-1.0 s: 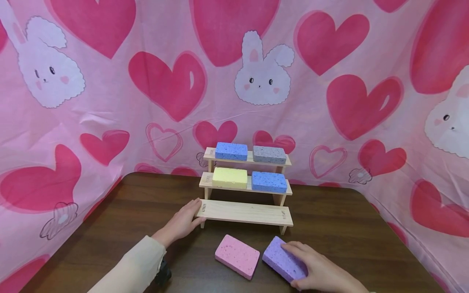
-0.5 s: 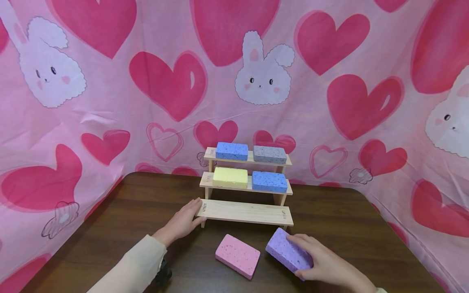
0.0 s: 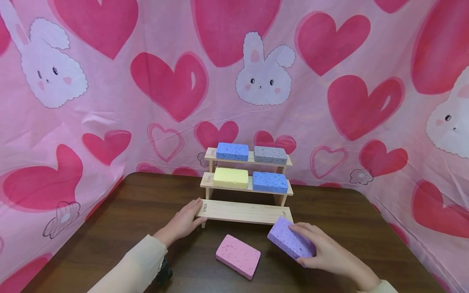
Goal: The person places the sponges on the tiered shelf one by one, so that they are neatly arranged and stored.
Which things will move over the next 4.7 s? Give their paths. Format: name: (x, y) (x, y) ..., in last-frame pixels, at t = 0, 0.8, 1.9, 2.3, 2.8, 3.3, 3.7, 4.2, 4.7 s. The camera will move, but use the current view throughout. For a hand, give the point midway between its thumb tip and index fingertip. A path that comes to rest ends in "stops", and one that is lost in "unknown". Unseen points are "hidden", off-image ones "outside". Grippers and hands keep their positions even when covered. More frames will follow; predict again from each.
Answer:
purple sponge: (292, 240) (290, 220) (274, 199) (265, 196) (256, 194) (243, 197) (234, 203) (230, 207) (228, 207)
right hand: (294, 246) (294, 228) (278, 205) (268, 201) (259, 200) (245, 203) (236, 208) (232, 212) (229, 212)

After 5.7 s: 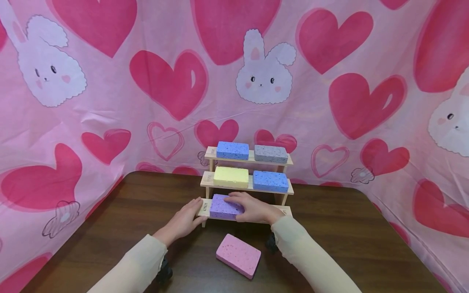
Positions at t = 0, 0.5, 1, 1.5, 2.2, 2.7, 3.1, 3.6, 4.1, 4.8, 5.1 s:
pink sponge: (238, 256) (238, 256) (238, 256) (238, 256) (238, 256) (238, 256) (238, 256) (238, 256) (239, 255) (254, 236) (265, 223)
right hand: (228, 212) (229, 211) (230, 214) (234, 219) (242, 239) (244, 253) (242, 263) (241, 270) (245, 268) (262, 246) (273, 233)

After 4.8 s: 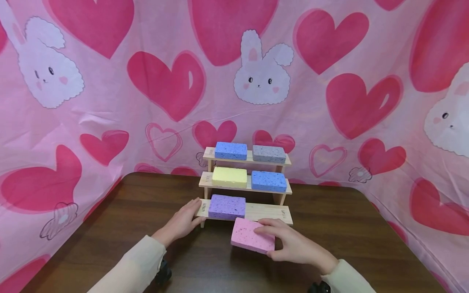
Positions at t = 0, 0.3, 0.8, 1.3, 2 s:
pink sponge: (253, 236) (264, 223) (271, 215) stops
right hand: (261, 246) (272, 232) (277, 224) stops

